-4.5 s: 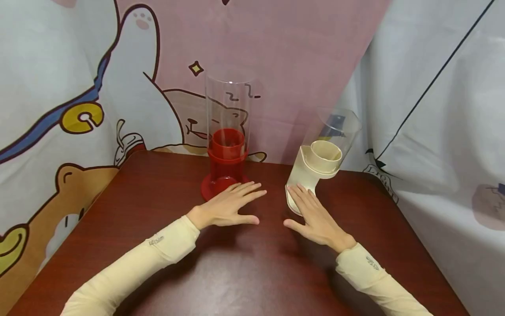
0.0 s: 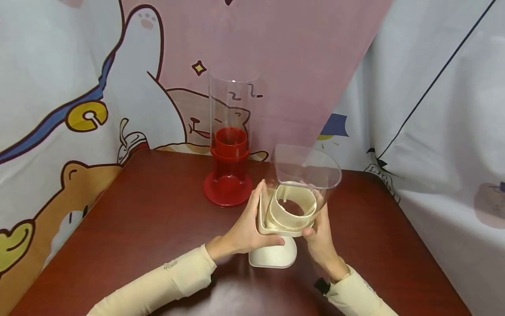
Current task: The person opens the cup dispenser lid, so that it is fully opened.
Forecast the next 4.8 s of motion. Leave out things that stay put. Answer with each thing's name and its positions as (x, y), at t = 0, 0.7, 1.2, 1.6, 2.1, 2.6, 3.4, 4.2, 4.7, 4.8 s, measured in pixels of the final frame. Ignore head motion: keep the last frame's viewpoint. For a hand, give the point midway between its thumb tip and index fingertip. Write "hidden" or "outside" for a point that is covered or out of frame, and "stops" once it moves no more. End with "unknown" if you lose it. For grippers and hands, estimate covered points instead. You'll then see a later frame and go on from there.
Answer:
short clear dispenser lid: (301, 186) (303, 185) (305, 185) (306, 184) (305, 181) (302, 183) (375, 166) (369, 188) (363, 187) (363, 188)
right hand: (313, 201) (328, 176) (329, 171) (333, 174) (332, 171) (327, 175) (409, 156) (390, 177) (380, 179) (380, 179)

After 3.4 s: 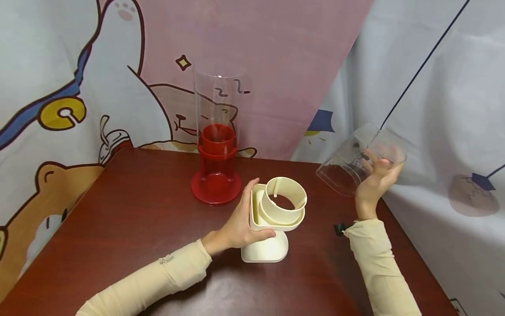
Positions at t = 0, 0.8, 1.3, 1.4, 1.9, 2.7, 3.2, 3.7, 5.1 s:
cream cup dispenser base: (275, 217) (274, 217) (273, 217) (273, 216) (274, 217) (274, 222) (271, 228) (271, 228) (298, 185)
short clear dispenser lid: (361, 162) (355, 182) stops
left hand: (271, 206) (272, 206) (271, 206) (271, 206) (271, 205) (267, 190) (261, 181) (278, 206) (308, 168)
right hand: (393, 151) (375, 171) (365, 174) (365, 174) (352, 160) (306, 198) (313, 197) (298, 196) (315, 166)

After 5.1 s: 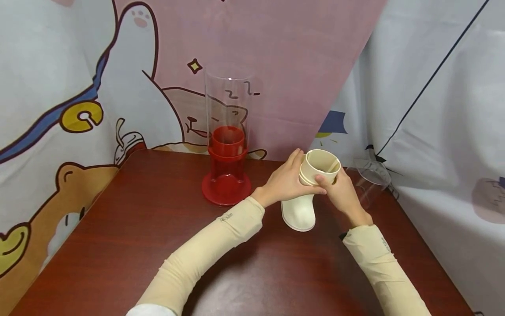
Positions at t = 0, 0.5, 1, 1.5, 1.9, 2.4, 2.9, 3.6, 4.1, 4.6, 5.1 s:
cream cup dispenser base: (309, 187) (315, 174) stops
tall clear cylindrical dispenser lid: (228, 110) (228, 110) (228, 110) (228, 110) (228, 110) (228, 110) (228, 110) (228, 109) (234, 113) stops
left hand: (319, 170) (326, 158) (327, 157) (312, 168) (297, 192) (264, 215) (226, 199) (206, 138) (225, 160) (210, 146) (220, 153)
right hand: (326, 168) (333, 156) (334, 156) (352, 159) (355, 175) (329, 201) (303, 202) (249, 149) (257, 144) (255, 155) (254, 154)

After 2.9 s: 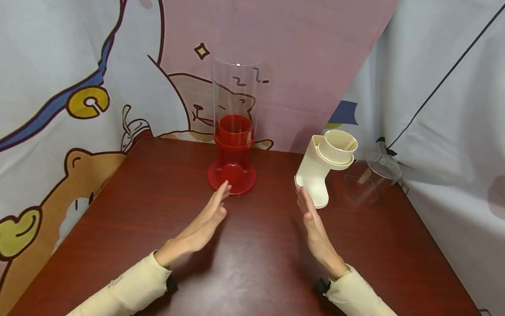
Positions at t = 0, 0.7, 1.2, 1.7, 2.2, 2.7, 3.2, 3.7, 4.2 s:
red cup dispenser base: (233, 154) (233, 155) (236, 160) (235, 160) (238, 161) (238, 162) (240, 165) (241, 181) (239, 205)
tall clear cylindrical dispenser lid: (236, 97) (235, 98) (242, 103) (241, 103) (245, 103) (245, 102) (248, 109) (250, 121) (249, 139)
left hand: (232, 191) (213, 128) (232, 151) (217, 136) (227, 144) (226, 122) (228, 132) (226, 147) (223, 169)
right hand: (311, 195) (256, 140) (264, 135) (262, 147) (261, 146) (261, 130) (256, 139) (258, 157) (257, 178)

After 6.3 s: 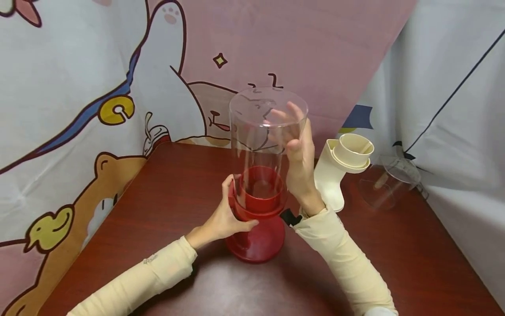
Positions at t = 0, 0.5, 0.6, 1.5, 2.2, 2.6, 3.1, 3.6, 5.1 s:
tall clear cylindrical dispenser lid: (266, 148) (274, 145) (280, 145) (312, 111) (295, 150) (291, 160) stops
left hand: (253, 199) (255, 199) (255, 199) (255, 200) (255, 200) (254, 200) (255, 201) (244, 188) (239, 167)
right hand: (296, 120) (305, 110) (313, 110) (345, 84) (314, 134) (308, 142) (310, 147) (299, 156) (278, 161)

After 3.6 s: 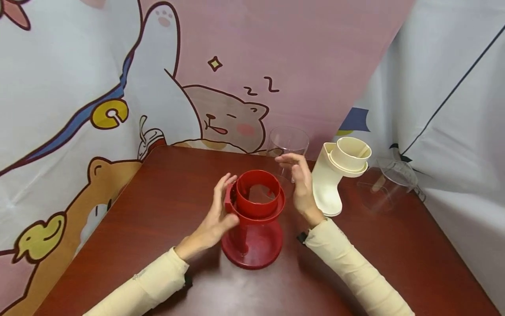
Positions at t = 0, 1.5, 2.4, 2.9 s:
red cup dispenser base: (254, 218) (249, 212) (232, 184) (225, 166)
left hand: (240, 193) (234, 171) (223, 146) (219, 132)
right hand: (295, 160) (274, 165) (255, 151) (249, 135)

